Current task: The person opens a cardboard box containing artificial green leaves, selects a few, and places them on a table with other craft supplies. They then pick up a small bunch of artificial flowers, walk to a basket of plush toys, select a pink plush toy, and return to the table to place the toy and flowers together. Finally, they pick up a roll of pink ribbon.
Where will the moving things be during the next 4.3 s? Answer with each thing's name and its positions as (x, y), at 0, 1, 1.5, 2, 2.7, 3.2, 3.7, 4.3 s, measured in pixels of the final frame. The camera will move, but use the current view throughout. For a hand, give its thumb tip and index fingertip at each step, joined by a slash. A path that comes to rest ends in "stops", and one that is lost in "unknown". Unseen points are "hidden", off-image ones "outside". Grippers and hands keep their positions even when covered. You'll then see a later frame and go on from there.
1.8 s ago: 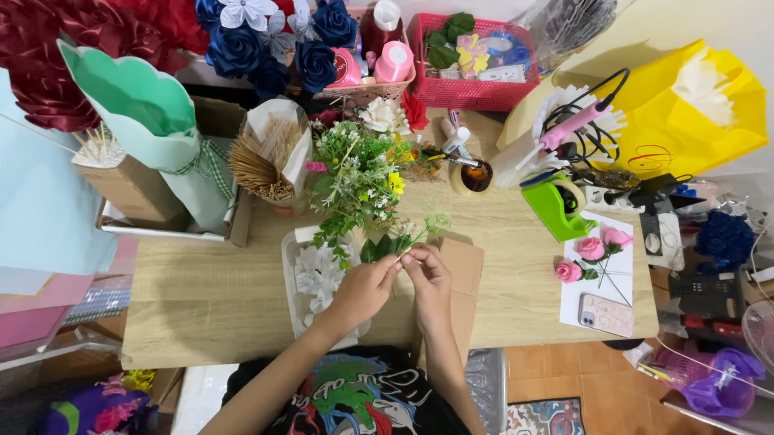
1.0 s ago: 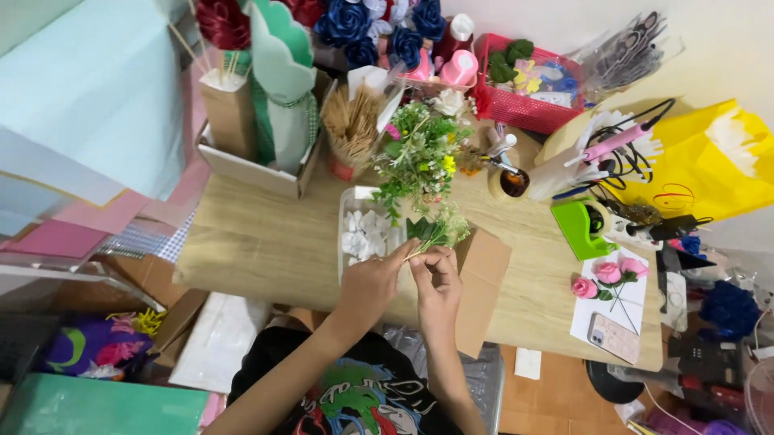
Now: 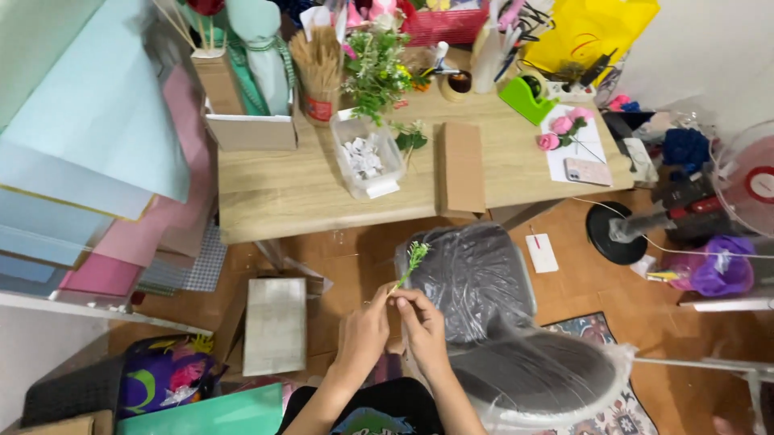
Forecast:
small green sprig with white flowers: (414, 260) outside outside outside outside outside (699, 131) (634, 160)
left hand: (385, 303)/(395, 282) outside outside outside outside outside (713, 148)/(709, 149) (651, 175)/(644, 176)
right hand: (401, 300)/(390, 295) outside outside outside outside outside (728, 129)/(729, 132) (647, 167)/(646, 172)

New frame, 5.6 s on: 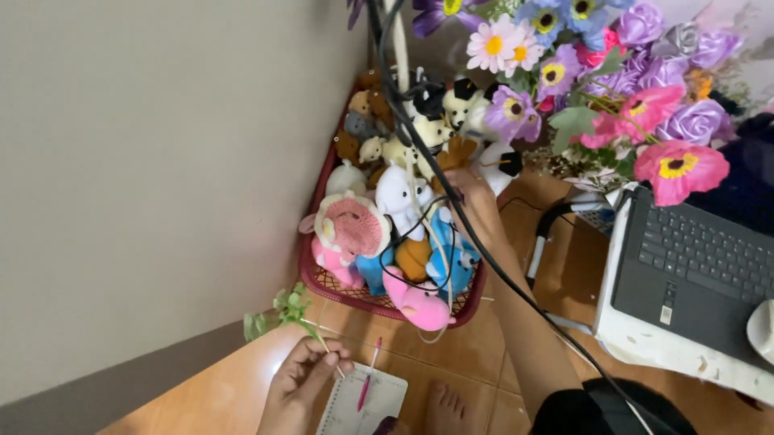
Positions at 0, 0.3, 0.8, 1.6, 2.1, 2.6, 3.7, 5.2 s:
small green sprig with white flowers: (288, 311) (282, 323) (306, 291) (292, 316) (272, 337) (224, 423) outside outside
pink plush teddy bear: (417, 302) (417, 302) (417, 302) (417, 302) (417, 302) (380, 309) (344, 363) (349, 426)
plush bunny with pink crochet hat: (351, 225) (351, 225) (351, 225) (351, 225) (351, 225) (351, 225) (345, 222) (327, 245)
left hand: (334, 357)/(341, 350) (339, 354)/(325, 362) (311, 357)/(330, 342) (284, 391)/(303, 370) (274, 402)/(293, 378) (258, 423)/(286, 409) outside/(288, 434) outside/(341, 381)
right hand: (447, 192)/(443, 178) (436, 126)/(432, 147) (433, 163)/(441, 149) (419, 200)/(384, 187) (483, 264)/(479, 263) (389, 336)/(377, 316) (373, 231)/(391, 189) (365, 371)/(360, 370)

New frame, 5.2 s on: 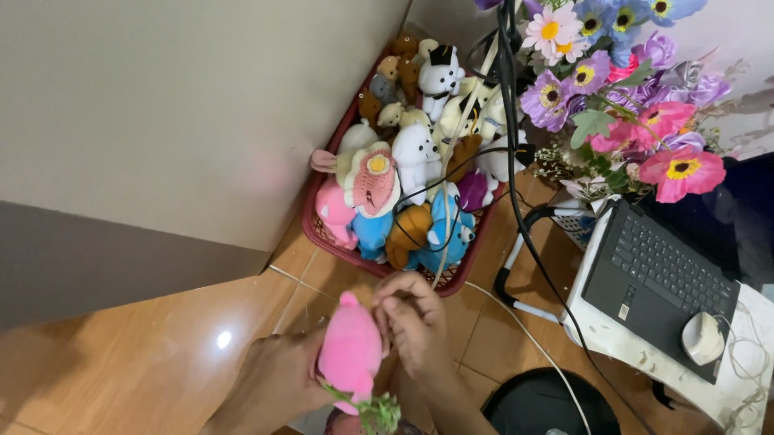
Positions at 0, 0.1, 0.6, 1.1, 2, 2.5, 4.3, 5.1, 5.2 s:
small green sprig with white flowers: (373, 411) (352, 395) (355, 418) (299, 375) (297, 335) (265, 340) hidden hidden hidden
pink plush teddy bear: (352, 354) (332, 334) (339, 349) (304, 324) (294, 304) (307, 338) hidden hidden hidden
left hand: (359, 401)/(340, 318) (347, 365)/(315, 362) (338, 377)/(297, 382) (297, 355)/(274, 371) (287, 330)/(289, 334) (292, 341)/(297, 356) unknown
right hand: (384, 299)/(380, 297) (397, 294)/(390, 288) (368, 346)/(356, 298) (468, 178)/(465, 162) (436, 166)/(451, 155) (447, 184)/(455, 152) unknown

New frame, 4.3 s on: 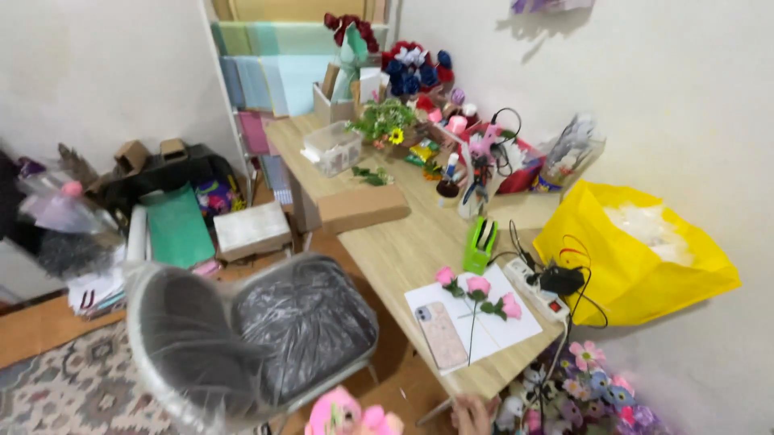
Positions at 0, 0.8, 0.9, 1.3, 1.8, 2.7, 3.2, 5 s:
small green sprig with white flowers: hidden (311, 373) (335, 356) (365, 301) (387, 219) (404, 225) (404, 225) hidden
pink plush teddy bear: (351, 418) (339, 411) (365, 388) (412, 279) (404, 234) (404, 234) (404, 234) hidden
left hand: (337, 414)/(336, 398) (310, 427)/(305, 408) (321, 411)/(326, 390) (356, 326)/(357, 319) (380, 237)/(381, 237) (366, 163)/(373, 160) (360, 171)/(365, 171) (400, 128)/(403, 132)
right hand: (457, 400)/(457, 401) (350, 427)/(356, 406) (381, 392)/(387, 386) (419, 282)/(422, 286) (442, 301)/(437, 303) (449, 235)/(452, 236) (408, 219)/(415, 214) (450, 119)/(448, 120)

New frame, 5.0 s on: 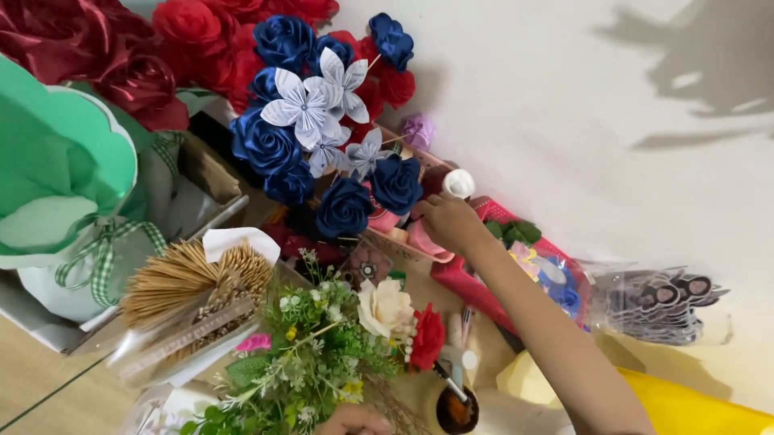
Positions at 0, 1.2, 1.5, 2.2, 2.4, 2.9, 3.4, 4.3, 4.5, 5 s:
pink gingham ribbon roll: hidden hidden hidden hidden hidden hidden (472, 287) outside outside outside
wide pink satin ribbon spool: (382, 219) (382, 219) (396, 213) (426, 201) (417, 209) stops
left hand: (380, 428)/(385, 418) (376, 410)/(352, 375) (381, 403)/(353, 371) (371, 398)/(339, 371) (372, 398)/(343, 369) (362, 403)/(336, 366) outside outside outside outside
right hand: (423, 219)/(415, 212) (383, 189)/(397, 178) (378, 177)/(398, 158) (364, 170)/(370, 170) (352, 182)/(361, 176) (359, 192)/(376, 175) (474, 311)/(470, 270) outside outside outside

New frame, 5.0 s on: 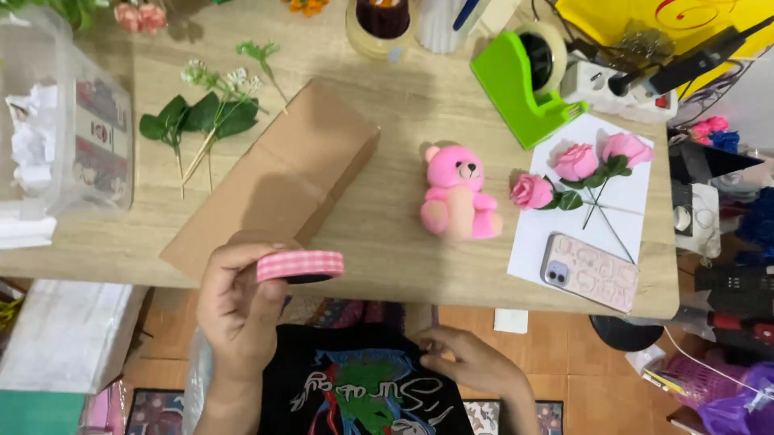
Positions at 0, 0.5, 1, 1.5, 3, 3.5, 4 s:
pink gingham ribbon roll: (300, 266) (243, 422) outside (195, 306) hidden hidden (243, 195)
left hand: (274, 280)/(272, 254) (297, 337)/(304, 318) (326, 398)/(341, 378) (243, 284)/(246, 226) outside outside outside
right hand: (421, 360)/(412, 340) (398, 351)/(388, 340) (354, 386)/(351, 368) (320, 230)/(334, 197) outside outside outside

